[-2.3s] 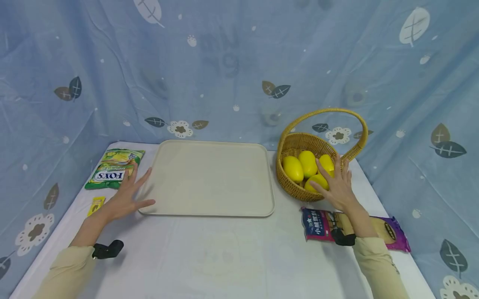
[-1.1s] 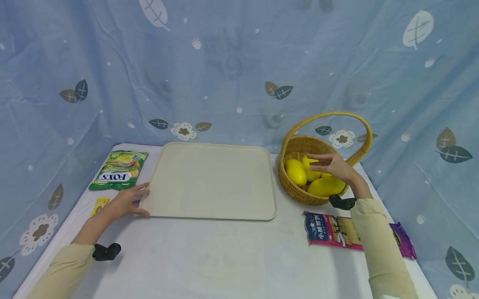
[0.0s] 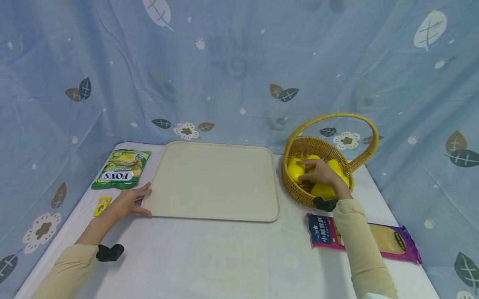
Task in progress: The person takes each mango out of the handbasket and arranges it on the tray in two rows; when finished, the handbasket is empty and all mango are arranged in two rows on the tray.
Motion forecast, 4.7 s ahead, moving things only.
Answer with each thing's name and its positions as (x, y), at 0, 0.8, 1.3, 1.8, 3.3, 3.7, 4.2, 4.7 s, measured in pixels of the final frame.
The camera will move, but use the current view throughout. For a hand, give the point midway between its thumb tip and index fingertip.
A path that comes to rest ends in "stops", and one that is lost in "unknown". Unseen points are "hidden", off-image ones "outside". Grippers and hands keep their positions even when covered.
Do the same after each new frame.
yellow mango: (296, 169) (294, 167) (296, 166) (298, 162) (294, 169) (288, 170) (274, 168) (255, 164)
right hand: (300, 171) (294, 170) (299, 168) (305, 163) (305, 170) (298, 171) (284, 171) (265, 168)

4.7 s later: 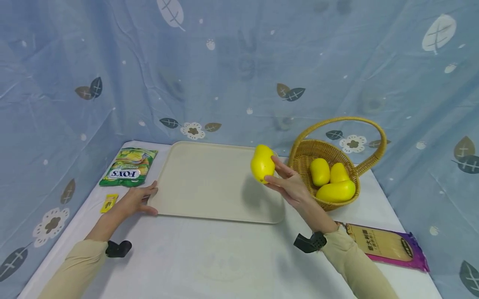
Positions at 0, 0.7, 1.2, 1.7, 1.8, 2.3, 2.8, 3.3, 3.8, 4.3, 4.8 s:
yellow mango: (263, 164) (243, 162) (230, 164) (221, 162) (219, 161) (217, 157) (216, 154) stops
right hand: (272, 167) (251, 166) (237, 167) (226, 164) (225, 163) (220, 159) (218, 156) (219, 155) (219, 154) stops

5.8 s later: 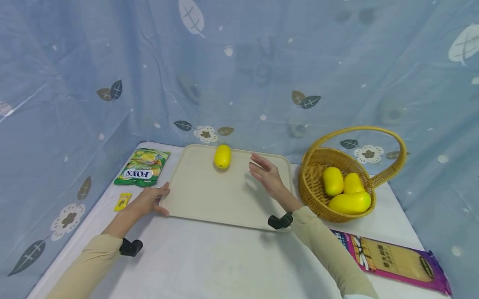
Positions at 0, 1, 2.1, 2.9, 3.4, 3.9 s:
yellow mango: (333, 181) (333, 181) (333, 181) (322, 174) (320, 173) (317, 172)
right hand: (254, 161) (304, 178) (340, 167) (328, 169) stops

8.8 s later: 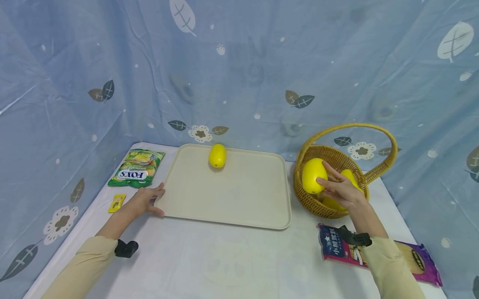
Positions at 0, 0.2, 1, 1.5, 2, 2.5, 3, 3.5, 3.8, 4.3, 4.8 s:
yellow mango: (314, 176) (308, 176) (291, 174) (274, 168) (261, 168) (256, 164) (254, 161) (252, 159) stops
right hand: (322, 170) (316, 169) (298, 167) (280, 163) (267, 164) (262, 160) (260, 157) (258, 155) stops

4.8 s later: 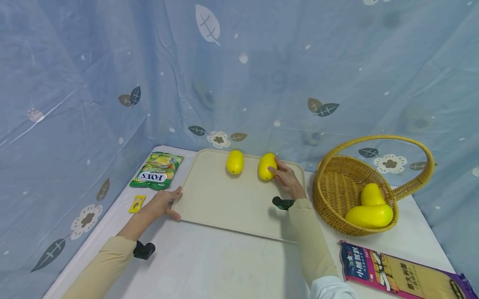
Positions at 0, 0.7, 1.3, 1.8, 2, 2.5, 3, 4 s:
right hand: (274, 163) (276, 161) (282, 161) (285, 168) (287, 171) (295, 181) (331, 196) (393, 205)

